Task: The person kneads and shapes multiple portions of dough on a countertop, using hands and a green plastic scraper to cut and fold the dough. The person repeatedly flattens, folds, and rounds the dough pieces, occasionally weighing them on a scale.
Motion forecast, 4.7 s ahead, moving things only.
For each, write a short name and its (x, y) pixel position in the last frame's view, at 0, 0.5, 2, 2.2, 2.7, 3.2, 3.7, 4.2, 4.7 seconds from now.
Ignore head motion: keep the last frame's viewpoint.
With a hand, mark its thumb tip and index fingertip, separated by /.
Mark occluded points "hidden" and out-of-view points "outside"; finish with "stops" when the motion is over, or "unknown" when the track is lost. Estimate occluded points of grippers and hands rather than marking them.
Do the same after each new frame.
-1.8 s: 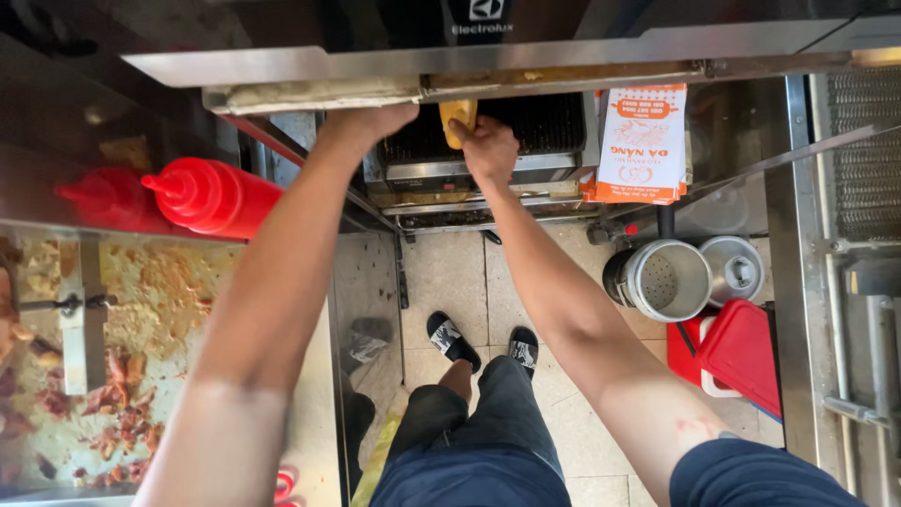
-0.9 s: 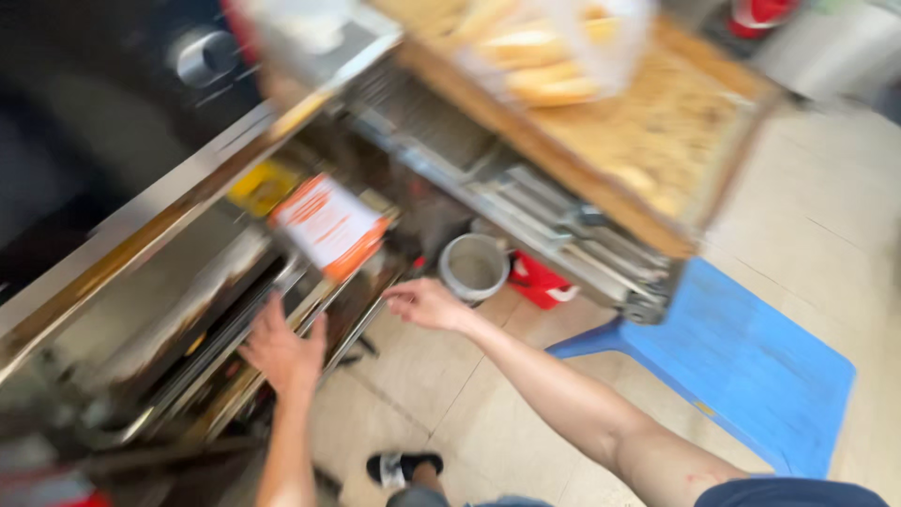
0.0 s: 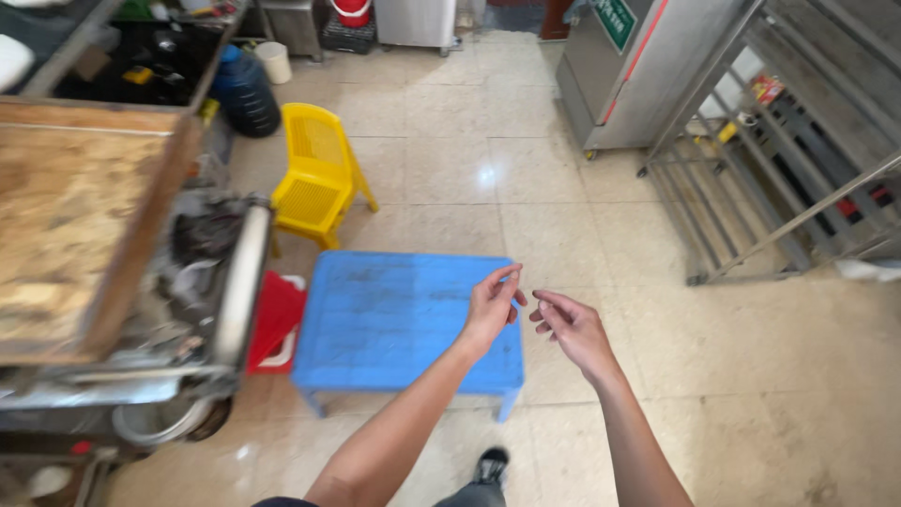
round white dough portion: hidden hidden outside outside outside (49, 1) outside outside (79, 2)
left hand: (516, 279)/(523, 272) (540, 159)/(549, 162) outside outside outside outside outside outside outside
right hand: (543, 306)/(534, 296) (567, 173)/(556, 173) outside outside outside outside outside outside outside

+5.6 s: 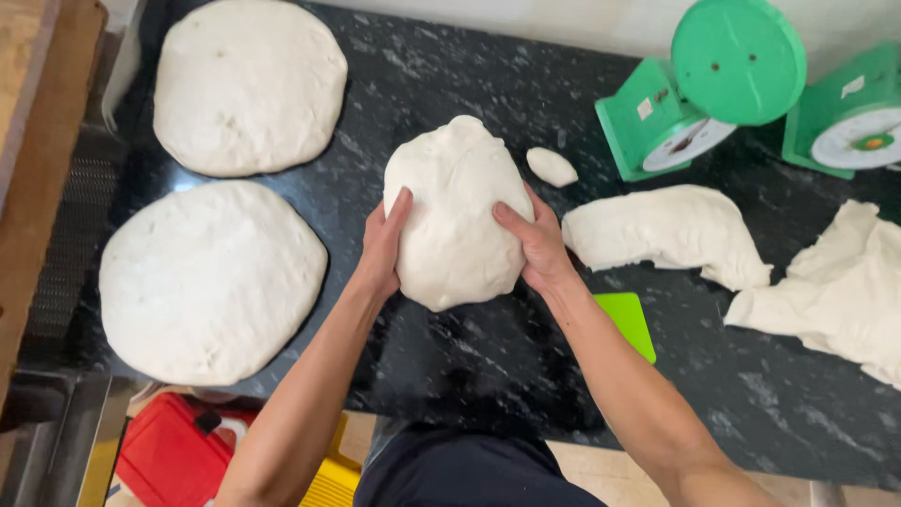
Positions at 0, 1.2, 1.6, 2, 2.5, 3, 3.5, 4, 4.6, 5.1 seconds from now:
round white dough portion: (456, 214) (439, 104) (438, 112) (450, 110) (438, 101) (441, 103) (442, 97) (443, 97) (440, 95) (430, 93)
tiny dough scrap: hidden hidden hidden hidden hidden hidden hidden (440, 102) (452, 120) (585, 149)
left hand: (407, 189)/(424, 186) outside (420, 75)/(409, 36) (434, 124)/(431, 86) (427, 134)/(431, 107) (438, 114)/(421, 103) (428, 92)/(431, 97) (430, 96)/(434, 104) (433, 125)/(445, 116) (447, 105)/(439, 96)
right hand: (495, 206)/(496, 174) (385, 34)/(402, 1) (437, 45)/(448, 14) (446, 96)/(454, 64) (459, 127)/(468, 94) (452, 110)/(443, 101) (442, 105)/(449, 97) (442, 113)/(447, 104) (451, 130)/(457, 118) (597, 132)/(584, 151)

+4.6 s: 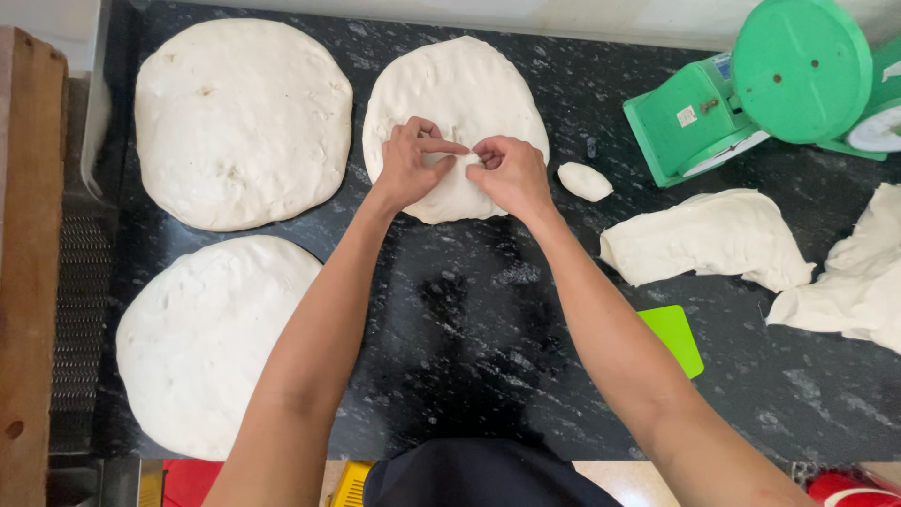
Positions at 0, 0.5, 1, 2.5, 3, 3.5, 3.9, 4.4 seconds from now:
round white dough portion: (456, 127) (447, 124) (429, 144) (456, 135) (479, 148) (479, 148) (474, 114) (494, 142)
tiny dough scrap: (472, 158) (617, 187) outside hidden hidden hidden hidden hidden
tiny dough scrap: hidden hidden hidden (537, 134) (840, 242) outside hidden hidden
left hand: (450, 162)/(464, 152) (465, 140)/(456, 129) (438, 132)/(429, 134) (469, 118)/(466, 116) (657, 222)/(667, 208) (780, 252)/(795, 236) (473, 118)/(448, 80) (503, 202)/(483, 154)
right hand: (471, 170)/(477, 154) (633, 171)/(616, 189) outside (543, 136)/(537, 134) (855, 236)/(823, 254) outside (667, 179)/(653, 164) (516, 171)/(532, 133)

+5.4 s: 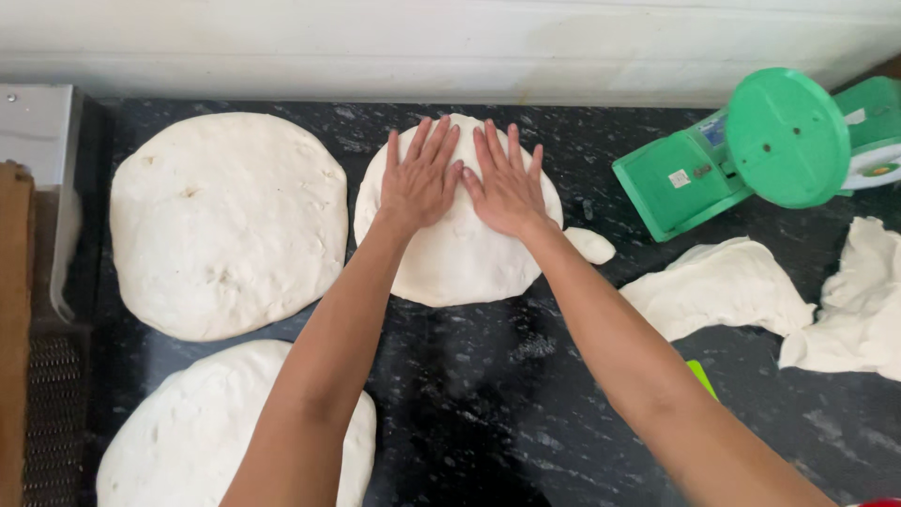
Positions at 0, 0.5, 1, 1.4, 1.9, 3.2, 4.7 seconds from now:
left hand: (463, 172)/(458, 126) (409, 130)/(400, 113) (412, 147)/(404, 144) (390, 142)/(390, 156) (413, 170)/(405, 161) (399, 149)/(407, 151) (402, 130)/(395, 139)
right hand: (465, 172)/(482, 128) (437, 147)/(441, 110) (448, 138)/(439, 122) (449, 140)/(437, 130) (422, 165)/(418, 149) (415, 140)/(412, 140) (548, 206)/(540, 199)

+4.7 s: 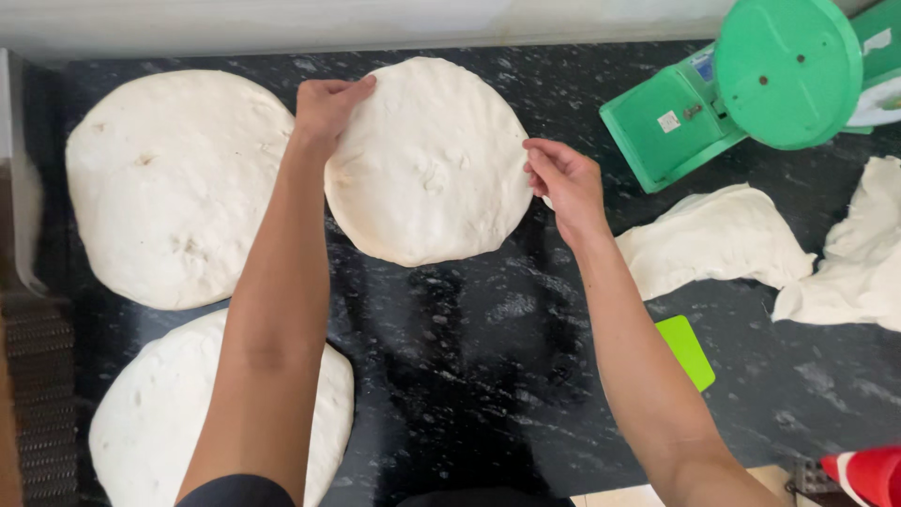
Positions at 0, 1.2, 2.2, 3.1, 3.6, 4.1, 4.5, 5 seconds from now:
left hand: (373, 79)/(368, 90) (351, 82)/(366, 98) (393, 102)/(377, 112) (458, 217)/(449, 170) (504, 241)/(488, 187) (599, 221)/(579, 170) outside outside
right hand: (532, 152)/(524, 146) (370, 87)/(373, 88) (438, 87)/(430, 92) (520, 189)/(512, 200) (538, 209)/(528, 216) (809, 238)/(791, 247) outside outside

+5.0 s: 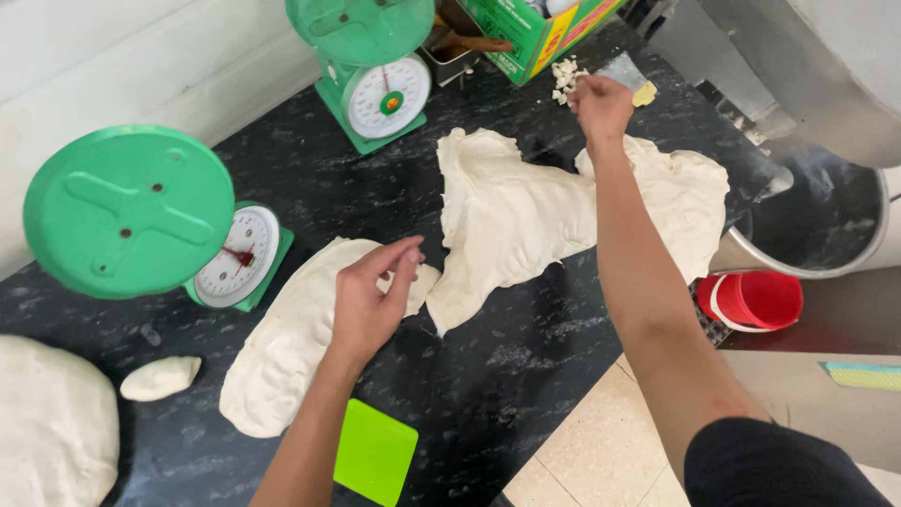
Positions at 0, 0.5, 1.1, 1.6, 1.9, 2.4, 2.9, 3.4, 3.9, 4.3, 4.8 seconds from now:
round white dough portion: (42, 430) (42, 430) (29, 425) (76, 398) (74, 397) (13, 420) (5, 437) (5, 437) hidden hidden hidden
green plastic dough scraper: (374, 451) (374, 451) (374, 451) (374, 451) (374, 451) (374, 451) (374, 451) (408, 468) (668, 279) (704, 123) (621, 194)
left hand: (414, 255)/(418, 237) outside outside outside outside outside outside (346, 441)/(309, 405) (554, 285)/(529, 265) (649, 213)/(597, 222) (653, 191)/(602, 220)
right hand: (582, 84)/(576, 77) (15, 460)/outside outside outside outside outside (15, 493)/(15, 422) (380, 464)/(389, 378) (660, 263)/(640, 248) (677, 122)/(668, 108) (613, 185)/(605, 178)

